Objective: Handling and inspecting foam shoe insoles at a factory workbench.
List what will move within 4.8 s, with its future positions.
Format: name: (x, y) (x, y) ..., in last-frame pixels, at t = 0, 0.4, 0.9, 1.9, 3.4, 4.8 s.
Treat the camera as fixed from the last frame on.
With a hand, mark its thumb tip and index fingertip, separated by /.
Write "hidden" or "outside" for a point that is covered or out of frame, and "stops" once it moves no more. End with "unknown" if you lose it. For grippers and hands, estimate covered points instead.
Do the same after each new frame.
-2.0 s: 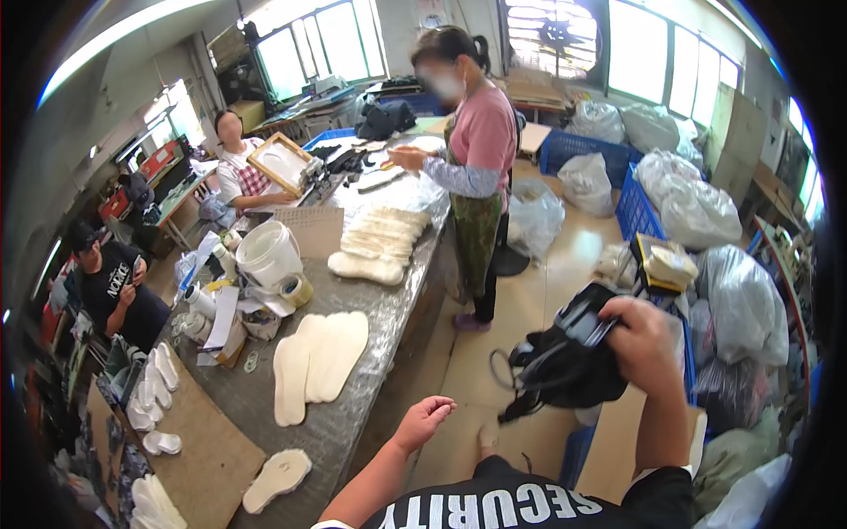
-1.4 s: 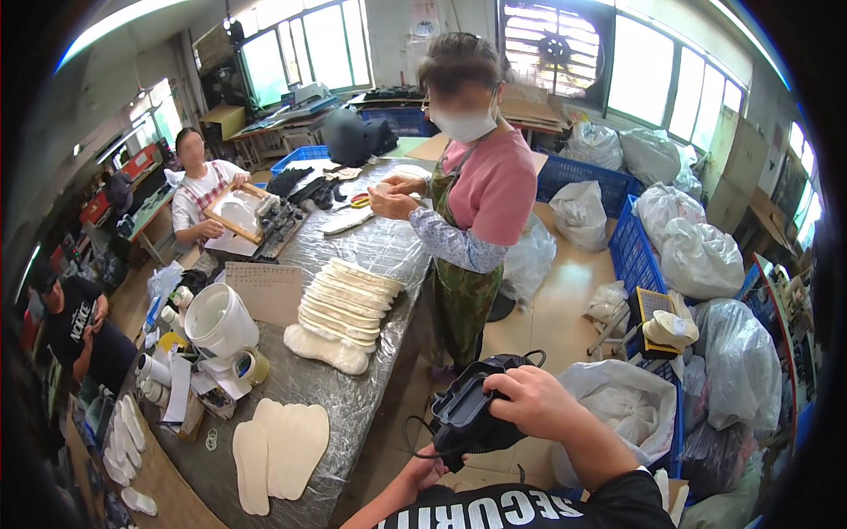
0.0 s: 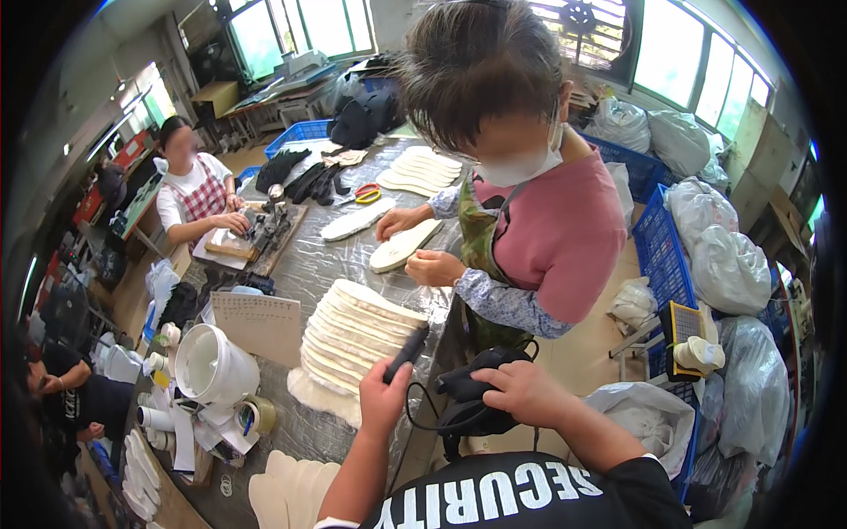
black zippered waist pouch: (479, 407) (502, 404) (519, 400) (493, 413) (491, 383) (503, 291)
black strap headset with cable: (476, 374) (501, 373) (523, 369) (498, 364) (443, 308) (360, 265)
small black plastic holder: (406, 353) (416, 319) (426, 289) stops
left hand: (409, 369)/(406, 367) (422, 332)/(418, 329) (437, 301)/(432, 298) (479, 395)/(472, 385) (418, 321)/(423, 323) (332, 258)/(339, 250)
right hand: (499, 404)/(493, 400) (526, 396)/(517, 392) (546, 397)/(538, 391) (512, 392)/(510, 389) (519, 373)/(519, 367) (521, 306)/(524, 305)

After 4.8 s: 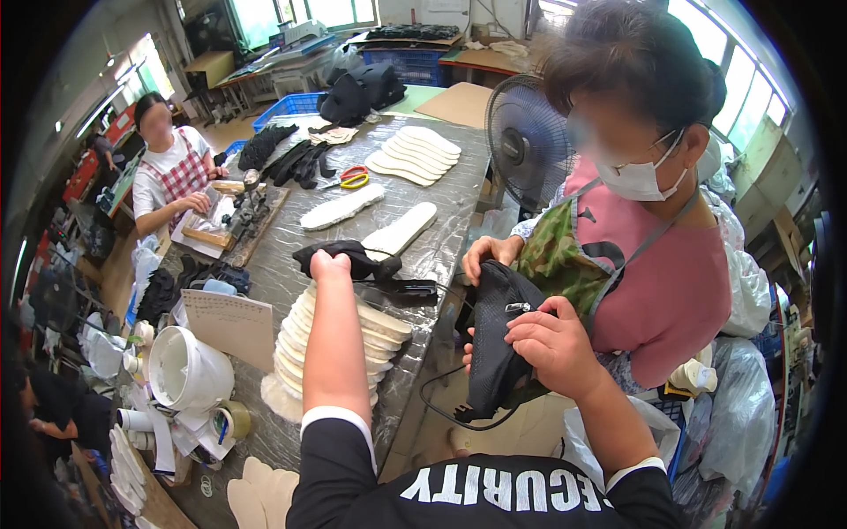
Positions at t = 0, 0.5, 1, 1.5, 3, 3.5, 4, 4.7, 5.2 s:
black zippered waist pouch: (500, 333) (497, 311) (483, 361) (500, 360) (536, 419) (536, 419) (545, 418) (525, 413) (522, 391)
black strap headset with cable: (341, 259) (329, 274) stops
left hand: (311, 251)/(319, 242) (476, 374)/(470, 336) (461, 356)/(465, 351) (453, 341)/(456, 337) (391, 450)/(391, 446) (458, 461)/(457, 452) (509, 422)/(510, 415) (518, 487)/(525, 478) (520, 519)/(524, 516)
right hand: (519, 350)/(523, 352) (503, 347)/(505, 345) (500, 361)/(494, 338) unknown

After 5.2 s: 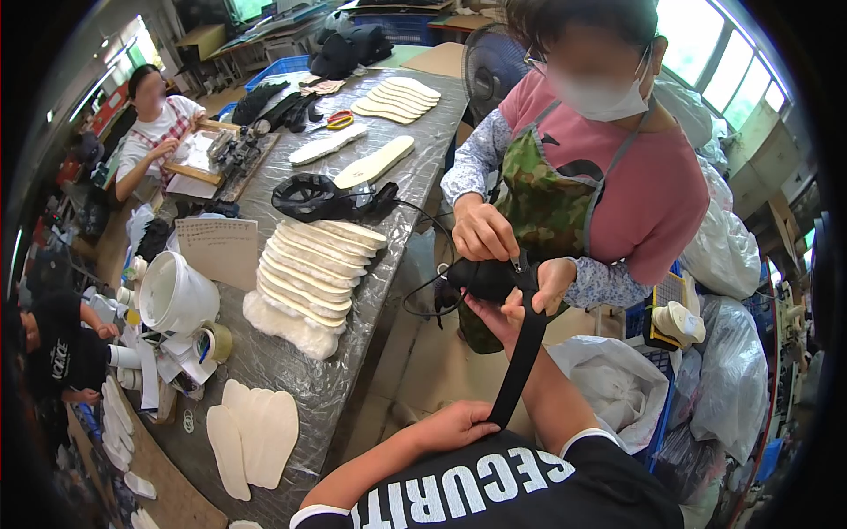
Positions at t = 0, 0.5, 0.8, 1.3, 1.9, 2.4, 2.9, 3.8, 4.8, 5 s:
black zippered waist pouch: (487, 279) (486, 269) (483, 276) (479, 292) (479, 292) (478, 285) (490, 306) (493, 272) (507, 265) (507, 263)
left hand: (495, 429)/(499, 428) (484, 447)/(490, 444) (463, 440)/(465, 435) (428, 443)/(427, 439) (432, 322)/(433, 317) (434, 306)/(442, 307) (482, 348)/(481, 351) (493, 364)/(498, 343) (453, 343)/(452, 327) (476, 328)/(469, 298)
right hand: (503, 283)/(487, 276) (492, 295)/(469, 294) (466, 336)/(445, 358) (440, 364)/(422, 378) (455, 353)/(442, 358) (503, 295)/(477, 279) (516, 304)/(483, 291) (523, 280)/(488, 271) (557, 319)/(573, 295) (536, 330)/(560, 301)

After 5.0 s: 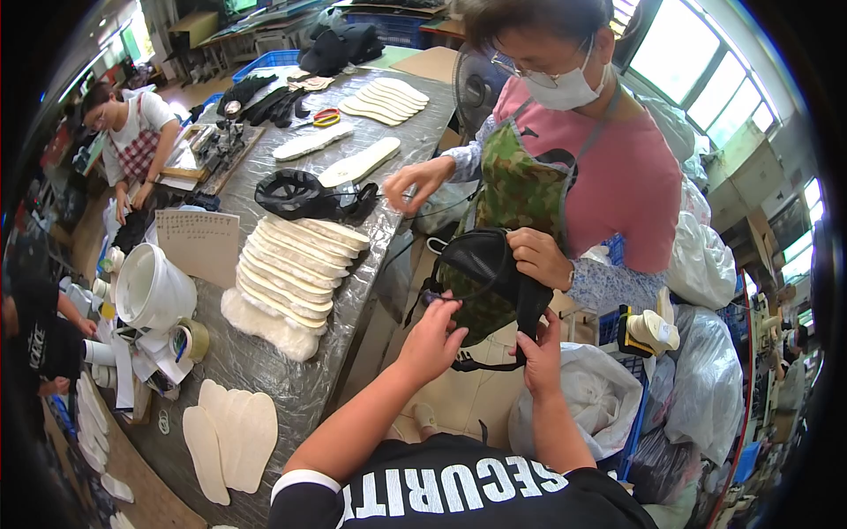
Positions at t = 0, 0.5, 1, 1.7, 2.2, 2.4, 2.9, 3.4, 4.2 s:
black zippered waist pouch: (492, 268) (475, 278) stops
left hand: (461, 331)/(454, 301) (418, 385)/(418, 374) (382, 464)/(378, 457) (389, 527)/(388, 521) outside outside outside outside outside
right hand: (519, 334)/(542, 306) (546, 374)/(555, 348) (653, 527)/outside outside (378, 510)/(369, 501) (335, 518)/(323, 510) (273, 528)/(269, 520) (254, 525)/(244, 507) outside

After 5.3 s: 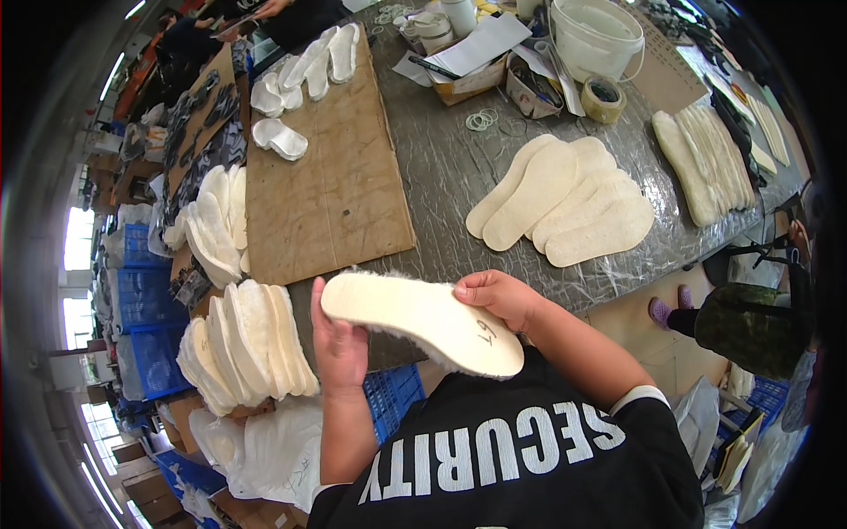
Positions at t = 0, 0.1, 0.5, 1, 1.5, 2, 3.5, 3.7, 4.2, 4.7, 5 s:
fleece-backed cream insole: (423, 320) (426, 314) (441, 318) (453, 327) (459, 328) (444, 305) (325, 314) (206, 322) (232, 339) stops
left hand: (339, 320)/(327, 279) (389, 334)/(333, 278) (431, 327)/(406, 291) (408, 318)/(398, 294) (399, 308)/(398, 304) (463, 330)/(463, 307) (285, 369)/(276, 351) (217, 380)/(204, 367) (374, 285)/(369, 273) (495, 236)/(480, 223) (496, 240)/(483, 232)
right hand: (453, 292)/(449, 303) (453, 291)/(444, 305) (457, 309)/(444, 324) (464, 311)/(453, 326) (463, 310)/(454, 326) (451, 295)/(438, 308) (470, 289)/(455, 301) (482, 301)/(470, 308) (517, 316)/(510, 315) (549, 323)/(542, 321) (537, 304)/(536, 291)

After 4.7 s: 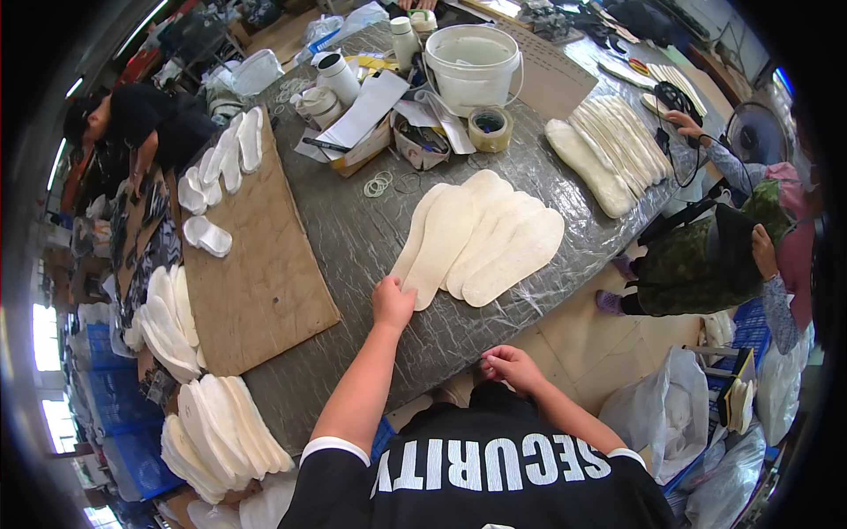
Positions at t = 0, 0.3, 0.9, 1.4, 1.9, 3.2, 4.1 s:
flat cream foam insole: (441, 245) (443, 245) (437, 217) (382, 327) (371, 366) (356, 374) (373, 376)
white fluffy fleece insole: (208, 235) (208, 235) (208, 235) (208, 235) (208, 235) (304, 378) (313, 370)
left hand: (413, 292)/(397, 282) (414, 295)/(401, 291) (408, 231)/(417, 231) (323, 355)/(336, 343) (248, 297)/(253, 297) (279, 404)/(277, 398) (373, 409)/(358, 383)
right hand: (483, 358)/(477, 358) (464, 345)/(460, 333) (423, 339)/(416, 303) (421, 311)/(422, 289) (425, 330)/(423, 325) (349, 309)/(354, 301) (414, 358)/(415, 337)

